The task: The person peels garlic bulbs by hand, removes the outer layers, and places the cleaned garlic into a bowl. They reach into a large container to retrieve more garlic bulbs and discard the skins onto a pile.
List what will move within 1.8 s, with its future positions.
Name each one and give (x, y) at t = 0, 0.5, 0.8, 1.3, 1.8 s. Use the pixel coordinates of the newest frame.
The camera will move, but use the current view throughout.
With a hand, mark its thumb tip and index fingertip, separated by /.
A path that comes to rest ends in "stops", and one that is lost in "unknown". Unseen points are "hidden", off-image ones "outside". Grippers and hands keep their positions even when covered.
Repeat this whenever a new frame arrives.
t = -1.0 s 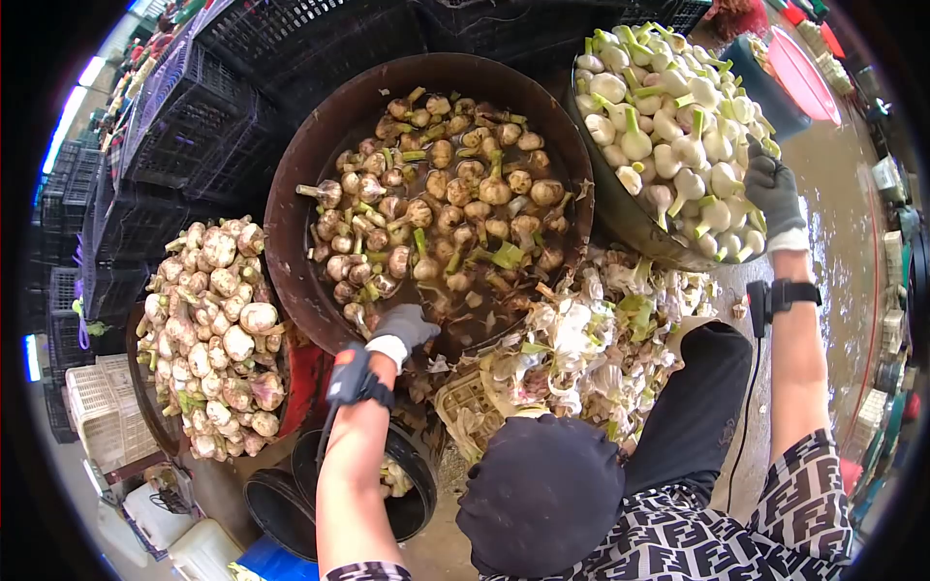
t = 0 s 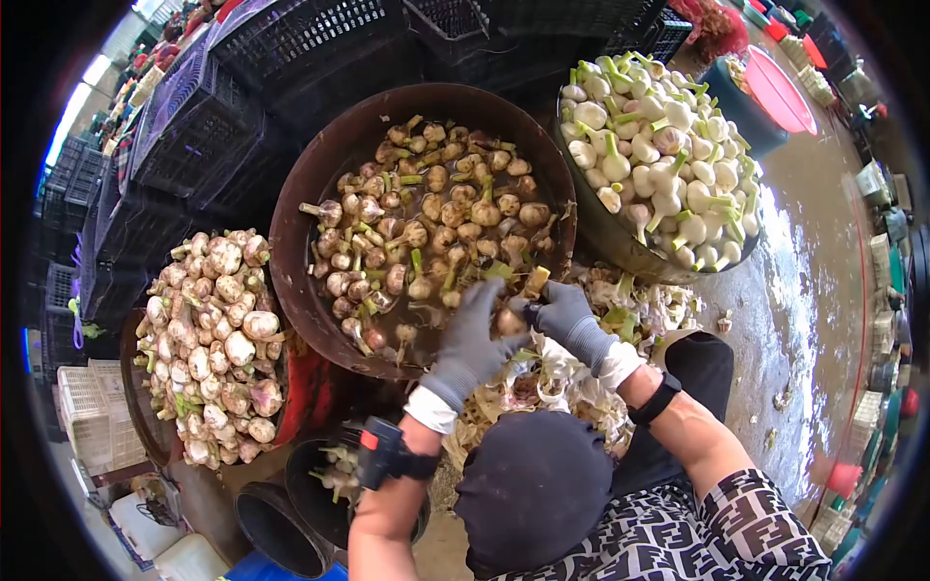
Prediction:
garlic bulb with stalk: (513, 315) (495, 322) (494, 313) (482, 315) (391, 422)
garlic outer skin: hidden hidden hidden (516, 315) (578, 344)
left hand: (527, 331)/(500, 283) (486, 321)/(492, 305) (458, 304)/(489, 306) (466, 302)/(462, 302) (368, 416)/(379, 413)
right hand: (508, 307)/(530, 301) (509, 319)/(512, 319) (514, 320)/(511, 306) (526, 328)/(518, 322) (606, 349)/(605, 335)

